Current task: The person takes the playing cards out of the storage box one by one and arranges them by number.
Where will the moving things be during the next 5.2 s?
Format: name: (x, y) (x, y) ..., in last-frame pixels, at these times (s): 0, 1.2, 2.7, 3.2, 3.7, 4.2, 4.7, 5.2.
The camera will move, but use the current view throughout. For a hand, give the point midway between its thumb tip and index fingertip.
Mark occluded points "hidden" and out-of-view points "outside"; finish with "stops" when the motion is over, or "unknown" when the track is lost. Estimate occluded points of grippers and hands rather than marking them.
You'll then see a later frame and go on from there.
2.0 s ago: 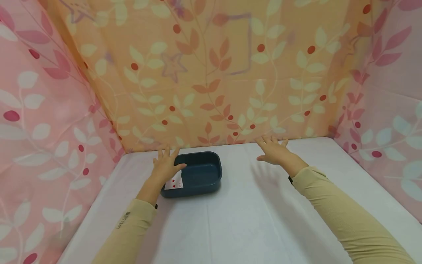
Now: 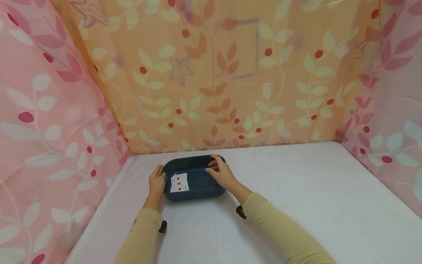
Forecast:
three of diamonds card: (179, 183) (179, 183) (177, 184) (179, 180) (187, 171) (198, 165) (209, 160) (219, 158)
right hand: (207, 162) (182, 182) (181, 184) (182, 176) (191, 166) (202, 160) (214, 156) (225, 153)

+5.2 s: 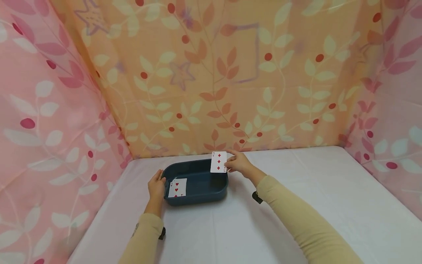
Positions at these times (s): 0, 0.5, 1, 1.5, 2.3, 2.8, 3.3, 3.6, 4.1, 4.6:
three of diamonds card: (219, 162) (226, 161) (232, 160) (236, 160) (238, 163) (239, 165) stops
right hand: (225, 157) (232, 156) (238, 155) (243, 157) (245, 162) (246, 164) (247, 167) (250, 166) (243, 158) (223, 158)

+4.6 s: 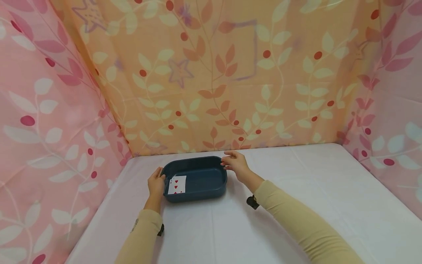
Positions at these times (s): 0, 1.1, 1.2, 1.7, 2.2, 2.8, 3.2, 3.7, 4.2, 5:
three of hearts card: (177, 186) (177, 186) (177, 186) (177, 186) (176, 186) (174, 185) (178, 179) (184, 172) (199, 169) (221, 165)
right hand: (222, 156) (185, 179) (183, 182) (179, 185) (180, 187) (177, 184) (180, 174) (188, 167) (203, 165) (227, 161)

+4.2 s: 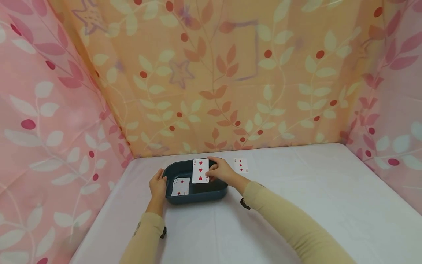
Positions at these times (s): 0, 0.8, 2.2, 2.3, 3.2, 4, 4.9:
three of hearts card: (200, 171) (223, 166) (258, 162) (259, 162) (266, 162) (264, 163) (265, 165)
right hand: (205, 166) (229, 162) (265, 159) (266, 160) (275, 161) (272, 162) (276, 162)

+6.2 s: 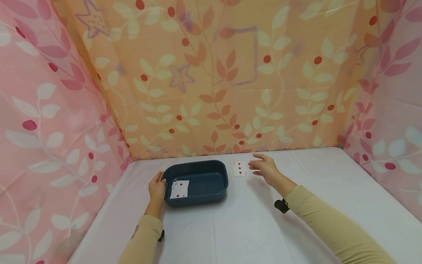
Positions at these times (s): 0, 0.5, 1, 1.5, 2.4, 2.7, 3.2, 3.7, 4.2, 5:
two of diamonds card: (179, 190) (179, 190) (179, 190) (179, 190) (179, 190) (179, 190) (179, 190) (179, 190) (180, 189) (189, 181)
right hand: (252, 158) (236, 160) (221, 166) (209, 170) (186, 183) (182, 186) (182, 188) (183, 193) (182, 190) (193, 174)

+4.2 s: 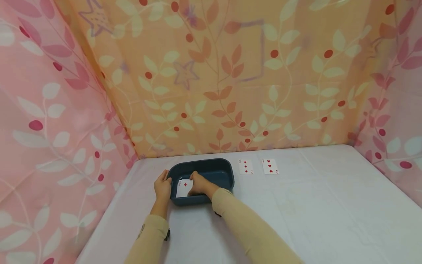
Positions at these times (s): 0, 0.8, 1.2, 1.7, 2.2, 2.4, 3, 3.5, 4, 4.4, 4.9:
two of diamonds card: (185, 188) (195, 180) (208, 179) (219, 175) (230, 175) (234, 175) (246, 177) (251, 182) (251, 185) stops
right hand: (187, 189) (199, 173) (210, 171) (224, 167) (235, 167) (240, 168) (251, 170) (257, 176) (256, 179) (256, 181) (260, 180)

